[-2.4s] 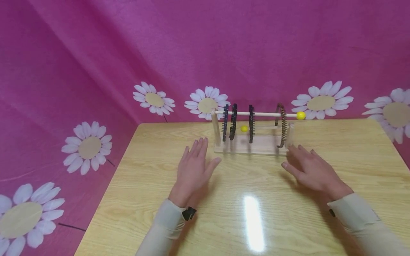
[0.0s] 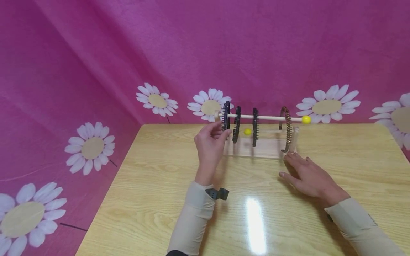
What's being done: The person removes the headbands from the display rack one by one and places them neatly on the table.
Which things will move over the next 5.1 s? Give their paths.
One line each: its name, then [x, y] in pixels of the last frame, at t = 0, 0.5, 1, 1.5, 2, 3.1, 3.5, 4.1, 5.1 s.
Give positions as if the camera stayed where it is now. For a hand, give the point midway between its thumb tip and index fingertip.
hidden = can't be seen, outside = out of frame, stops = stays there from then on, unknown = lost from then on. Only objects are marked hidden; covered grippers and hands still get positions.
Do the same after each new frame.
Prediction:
thin black toothed headband: [226, 117] [225, 110] [223, 102] [222, 96] [213, 104] [239, 161] [249, 173] [256, 176] [257, 176]
left hand: [228, 125] [226, 121] [224, 114] [222, 112] [211, 119] [223, 160] [233, 167] [238, 167] [241, 166]

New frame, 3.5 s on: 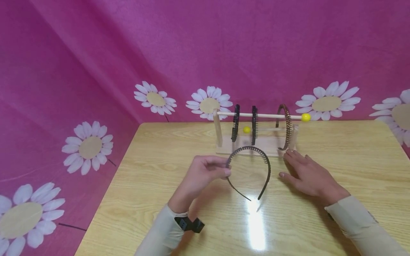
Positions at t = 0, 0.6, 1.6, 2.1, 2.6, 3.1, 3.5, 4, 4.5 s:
thin black toothed headband: [249, 171] [256, 174] stops
left hand: [232, 165] [237, 166] [240, 164] stops

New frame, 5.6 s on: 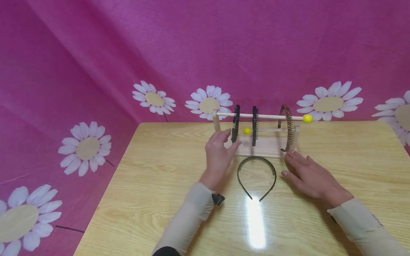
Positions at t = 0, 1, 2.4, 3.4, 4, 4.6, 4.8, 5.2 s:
glossy black toothed headband: [236, 124] [234, 120] [233, 113] [219, 132] [212, 138] [211, 148] [212, 151] [214, 157]
left hand: [237, 135] [236, 131] [234, 130] [210, 144] [200, 143] [199, 145] [200, 145] [201, 148]

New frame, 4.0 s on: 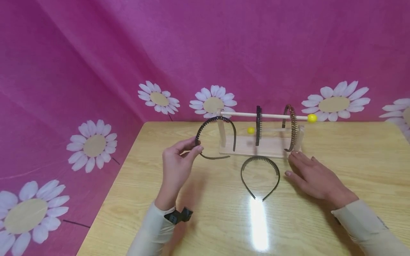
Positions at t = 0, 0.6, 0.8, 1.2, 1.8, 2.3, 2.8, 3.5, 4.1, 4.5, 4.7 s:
glossy black toothed headband: [216, 137] [215, 147] [216, 150] [218, 156] [220, 164] [221, 169] stops
left hand: [204, 142] [202, 144] [204, 144] [205, 147] [210, 152] [212, 156] [213, 159] stops

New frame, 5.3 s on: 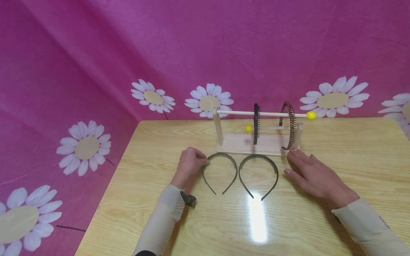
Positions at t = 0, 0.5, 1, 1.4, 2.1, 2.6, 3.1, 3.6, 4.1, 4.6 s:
wide black toothed headband: [256, 124] [256, 124] [256, 124] [256, 124] [256, 124] [256, 124] [256, 123] [255, 116] [253, 110] [252, 105]
left hand: [211, 158] [214, 148] [224, 144] [234, 142] [256, 137] [260, 134] [259, 132] [259, 130] [256, 126] [253, 121]

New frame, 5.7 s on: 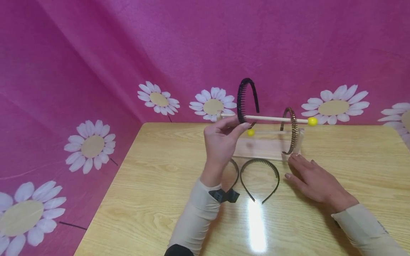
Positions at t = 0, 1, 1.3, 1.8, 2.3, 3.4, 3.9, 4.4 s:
wide black toothed headband: [248, 104] [232, 109] [231, 111] [227, 122] [222, 131] [213, 146] [209, 149] [204, 153]
left hand: [247, 121] [223, 124] [220, 126] [210, 128] [203, 132] [196, 139] [193, 141] [189, 144]

